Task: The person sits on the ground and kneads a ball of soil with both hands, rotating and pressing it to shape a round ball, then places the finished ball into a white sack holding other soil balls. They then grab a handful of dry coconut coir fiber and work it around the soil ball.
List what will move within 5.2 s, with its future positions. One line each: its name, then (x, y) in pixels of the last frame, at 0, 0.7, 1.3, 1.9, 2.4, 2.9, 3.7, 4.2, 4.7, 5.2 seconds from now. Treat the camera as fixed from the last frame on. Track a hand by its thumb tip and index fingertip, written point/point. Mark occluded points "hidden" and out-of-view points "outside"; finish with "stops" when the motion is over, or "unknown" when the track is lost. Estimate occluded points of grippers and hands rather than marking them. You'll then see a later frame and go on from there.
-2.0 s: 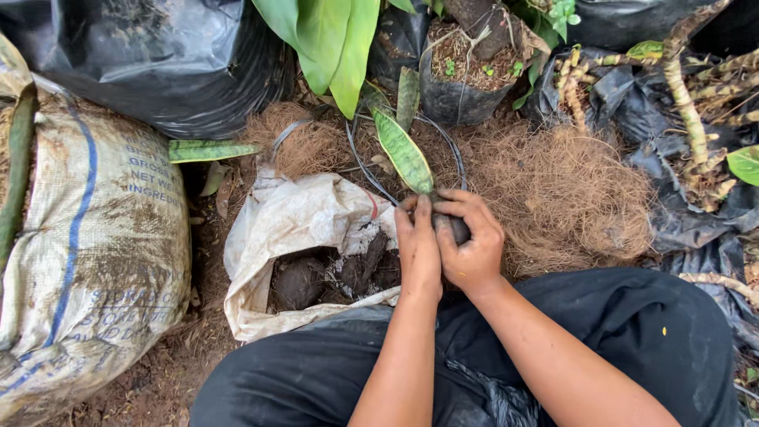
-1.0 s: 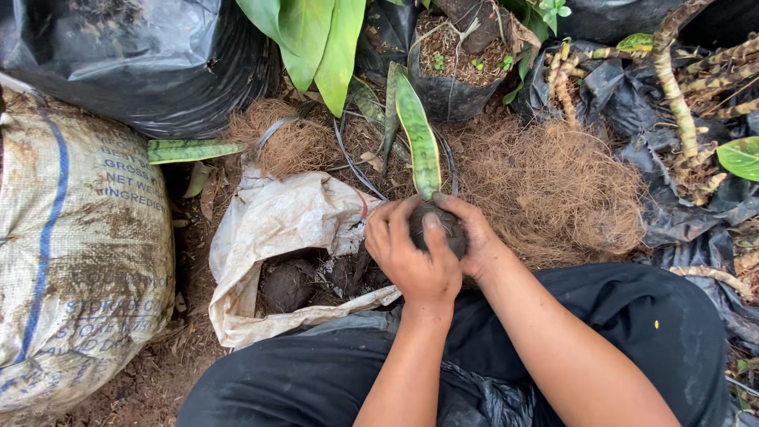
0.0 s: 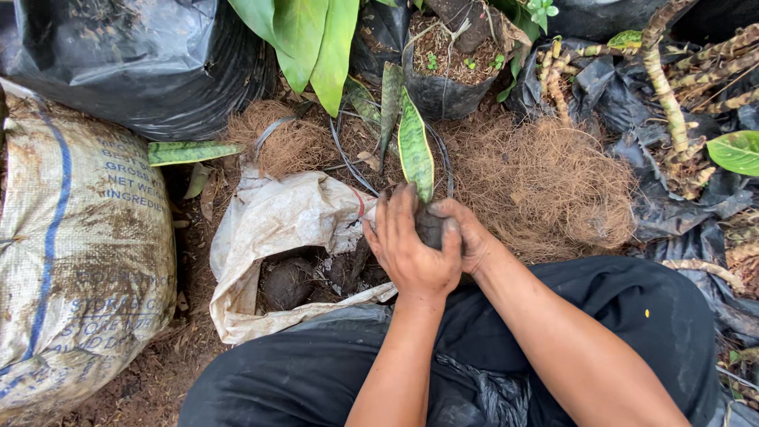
soil ball with snake plant leaf: (427, 225) (433, 232) (433, 251) (423, 234) (425, 223) (434, 232) (434, 234) (424, 232) (434, 228) (417, 223)
left hand: (454, 218)/(410, 186) (431, 216)/(413, 181) (417, 194)/(414, 185) (407, 202)/(418, 200) (408, 193)/(406, 191) (420, 200)/(425, 190) (479, 232)/(459, 215) (429, 210)/(425, 214) (455, 217)/(444, 215) (385, 202)/(396, 206)
right hand: (433, 206)/(415, 210) (444, 194)/(420, 198) (433, 218)/(417, 214) (420, 231)/(427, 206) (425, 215)/(428, 194) (428, 230)/(435, 209) (432, 200)/(417, 213) (425, 196)/(407, 204) (441, 190)/(409, 202) (433, 195)/(410, 197)

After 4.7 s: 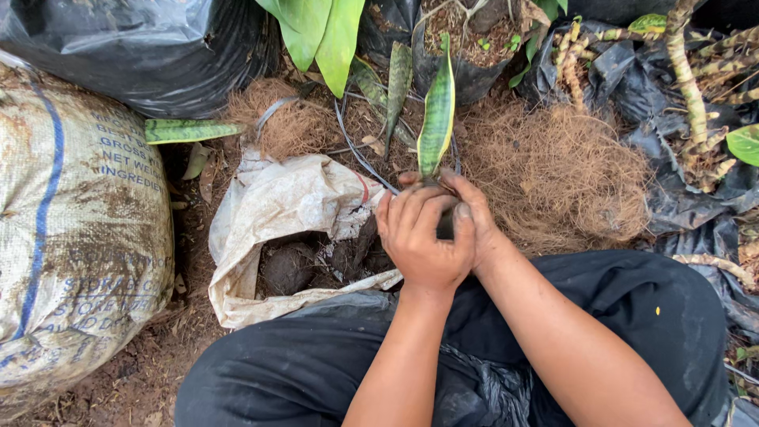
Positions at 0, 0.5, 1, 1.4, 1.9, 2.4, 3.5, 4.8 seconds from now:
soil ball with snake plant leaf: (439, 217) (420, 212) (441, 208) (432, 197) (439, 198) (433, 200) (439, 210) (435, 214)
left hand: (461, 206)/(450, 204) (389, 190)/(400, 194) (452, 202)/(419, 172) (449, 193)/(408, 170) (425, 185)/(426, 167) (422, 180)/(419, 160) (412, 188)/(400, 165) (417, 189)/(425, 184)
right hand: (446, 179)/(413, 190) (438, 184)/(414, 186) (453, 175)/(431, 178) (465, 164)/(439, 165) (438, 202)/(455, 169) (457, 197)/(436, 169) (427, 214)/(447, 188) (424, 219)/(444, 197)

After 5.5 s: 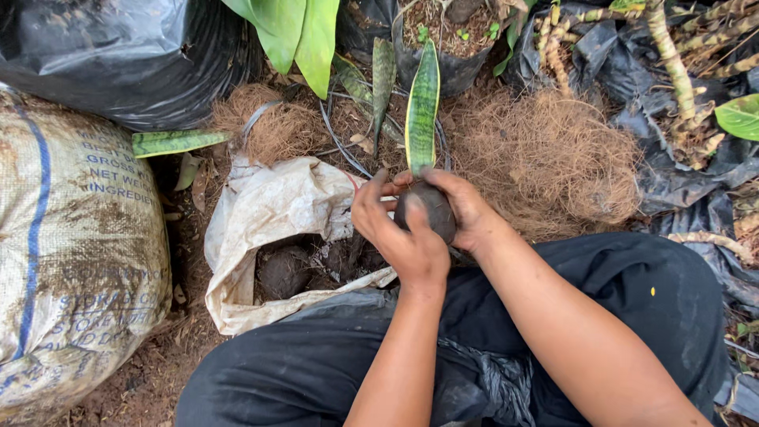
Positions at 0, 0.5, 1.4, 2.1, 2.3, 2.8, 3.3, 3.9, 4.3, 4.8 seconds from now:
left hand: (415, 195)/(384, 175) (404, 184)/(412, 191) (417, 186)/(417, 184) (446, 195)/(437, 195) (411, 188)/(409, 186) (429, 175)/(415, 171) (384, 172)/(379, 176) (417, 189)/(397, 181) (410, 178)/(394, 168) (410, 186)/(416, 183)
right hand: (429, 172)/(408, 184) (428, 167)/(411, 179) (428, 176)/(414, 182) (425, 173)/(412, 190) (427, 168)/(411, 181) (421, 175)/(401, 184) (414, 184)/(397, 186) (425, 185)/(406, 195) (425, 175)/(402, 185) (417, 209)/(426, 194)

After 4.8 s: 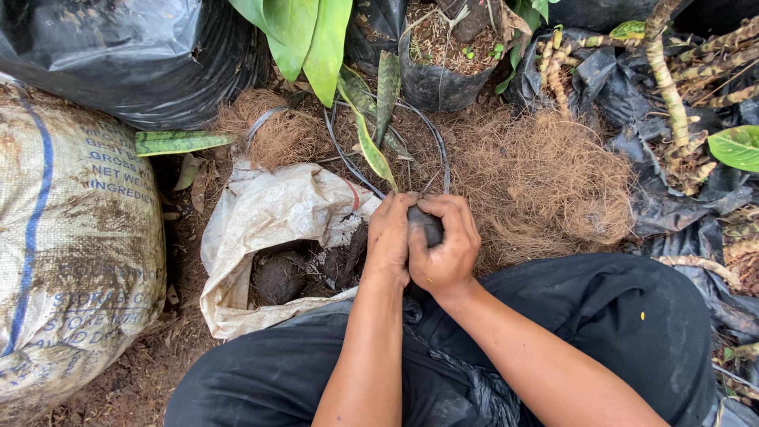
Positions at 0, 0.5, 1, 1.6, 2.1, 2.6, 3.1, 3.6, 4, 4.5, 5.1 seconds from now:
soil ball with snake plant leaf: (422, 225) (414, 212) (418, 219) (423, 217) (416, 229) (419, 220) (421, 224) (426, 222) (418, 228) (415, 224) (416, 203)
left hand: (409, 196)/(415, 194) (395, 182)/(406, 180) (422, 194)/(385, 180) (433, 198)/(407, 177) (385, 190)/(371, 183) (423, 194)/(390, 180) (391, 188)/(374, 181) (449, 204)/(410, 188) (428, 211)/(396, 195) (399, 187)/(405, 189) (398, 179)/(402, 171)
right hand: (415, 220)/(425, 205) (433, 194)/(435, 178) (425, 193)/(404, 201) (431, 185)/(407, 188) (416, 194)/(397, 202) (427, 194)/(399, 194) (429, 200)/(405, 194) (423, 187)/(409, 192) (418, 194)/(401, 206) (424, 209)/(414, 197) (435, 195)/(436, 184)

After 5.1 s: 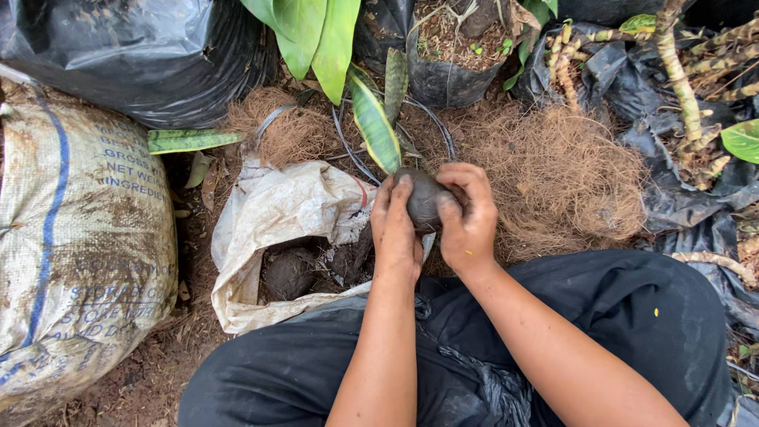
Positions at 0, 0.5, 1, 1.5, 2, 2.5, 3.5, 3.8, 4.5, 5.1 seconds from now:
soil ball with snake plant leaf: (423, 200) (426, 209) (420, 199) (413, 196) (421, 199) (425, 195) (429, 210) (424, 214) (436, 220) (412, 196)
left hand: (405, 177)/(409, 169) (405, 179)/(412, 175) (396, 173)/(406, 171) (379, 169)/(401, 166) (390, 169)/(408, 170) (437, 181)/(417, 167) (463, 202)/(432, 175) (424, 194)/(419, 195) (432, 198)/(425, 192) (394, 174)/(401, 174)
right hand: (442, 193)/(443, 181) (422, 211)/(434, 180) (402, 226)/(413, 164) (395, 233)/(415, 160) (423, 192)/(422, 167) (457, 181)/(438, 169) (423, 207)/(415, 185) (432, 188)/(413, 198) (431, 184)/(408, 177) (428, 179)/(418, 165)

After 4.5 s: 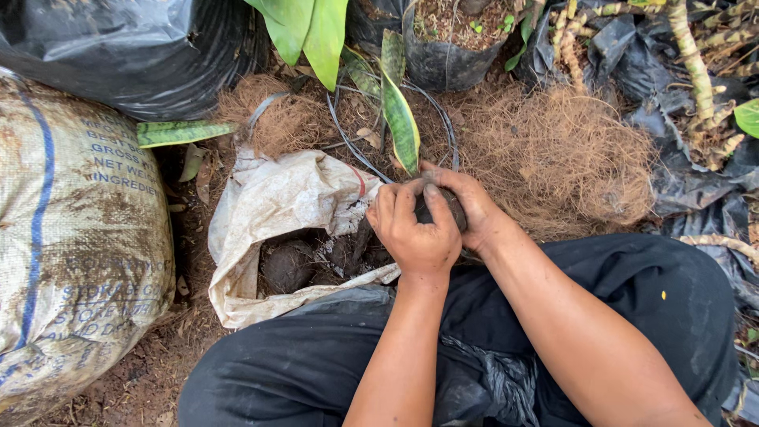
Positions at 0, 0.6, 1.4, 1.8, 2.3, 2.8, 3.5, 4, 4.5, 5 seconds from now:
soil ball with snake plant leaf: (436, 208) (412, 184) (349, 174) (354, 173) (337, 178) (327, 170) (356, 185) (380, 177) (420, 197) (402, 194)
dark lump of soil: (352, 246) (352, 246) (386, 231) (421, 207) (411, 220) (409, 230) (413, 221) (426, 196) (454, 205) (425, 212)
left hand: (432, 186)/(425, 180) (393, 162)/(401, 162) (320, 160)/(330, 157) (317, 159)/(342, 147) (321, 170)/(309, 168) (330, 159)/(291, 165) (346, 166)/(331, 171) (387, 173)/(365, 152) (450, 216)/(414, 165) (409, 199)/(388, 180)
right hand: (431, 172)/(408, 165) (428, 166)/(418, 151) (394, 235)/(389, 215) (431, 193)/(426, 177) (409, 215)/(400, 195) (403, 229)/(396, 212) (413, 226)/(410, 215) (424, 187)/(417, 189) (448, 179)/(442, 198) (430, 201)/(429, 173)

